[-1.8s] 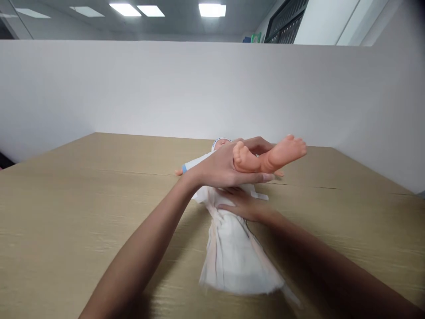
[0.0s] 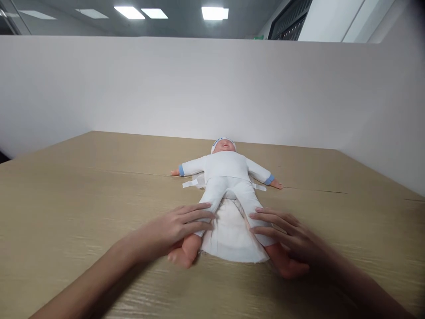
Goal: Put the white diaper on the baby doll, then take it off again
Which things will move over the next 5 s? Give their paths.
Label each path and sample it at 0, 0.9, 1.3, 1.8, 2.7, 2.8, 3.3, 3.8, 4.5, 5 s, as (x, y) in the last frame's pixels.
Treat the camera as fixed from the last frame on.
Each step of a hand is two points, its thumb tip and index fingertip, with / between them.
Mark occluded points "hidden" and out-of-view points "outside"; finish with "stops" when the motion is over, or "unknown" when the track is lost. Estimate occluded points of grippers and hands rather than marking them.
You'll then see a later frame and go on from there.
white diaper: (230, 229) (231, 224) (234, 194) (229, 190) (229, 206) (230, 207) (229, 211) (226, 203) (226, 212) (226, 207)
left hand: (190, 238)/(219, 231) (215, 239)/(217, 236) (221, 177)/(220, 183) unknown
right hand: (271, 239)/(253, 233) (260, 250)/(243, 225) (256, 185)/(251, 192) (240, 170)/(236, 176) (266, 208)/(277, 215) (269, 205)/(279, 216) (243, 185)/(243, 186) (248, 196)/(239, 185) (206, 191)/(219, 191) (221, 179)/(224, 181)

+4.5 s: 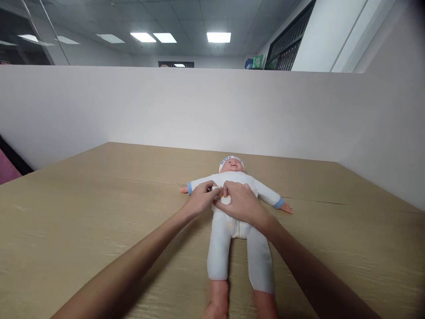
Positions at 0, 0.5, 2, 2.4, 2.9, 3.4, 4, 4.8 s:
left hand: (221, 189)/(217, 196) (219, 193)/(214, 189) (235, 235)/(227, 236) (232, 230)/(221, 218) (235, 228)/(226, 230) (235, 227)/(226, 227) (234, 222)/(227, 229) (215, 215)/(212, 216)
right hand: (216, 198)/(228, 199) (229, 188)/(232, 190) (245, 244)/(246, 239) (249, 238)/(248, 237) (252, 246)/(244, 239) (249, 234)/(254, 230) (248, 229)/(252, 234) (272, 222)/(270, 223)

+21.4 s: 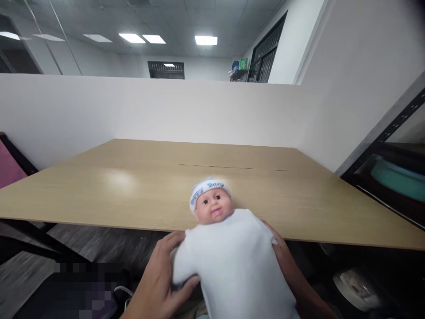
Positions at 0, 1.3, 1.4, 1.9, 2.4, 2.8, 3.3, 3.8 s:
baby doll in white outfit: (239, 279) (219, 193) (217, 187) (215, 165) (213, 162) stops
left hand: (192, 275)/(188, 239) (196, 186)/(186, 184) (196, 180)/(186, 179) (191, 164)/(186, 160) (189, 162)/(185, 159) (186, 163)/(181, 161) (186, 173)/(180, 169) (186, 175)/(181, 173)
right hand: (260, 239)/(251, 221) (243, 188)/(241, 181) (241, 183)/(239, 174) (237, 166)/(238, 162) (235, 164)/(237, 159) (238, 166)/(242, 159) (243, 170)/(250, 169) (243, 172)/(245, 169)

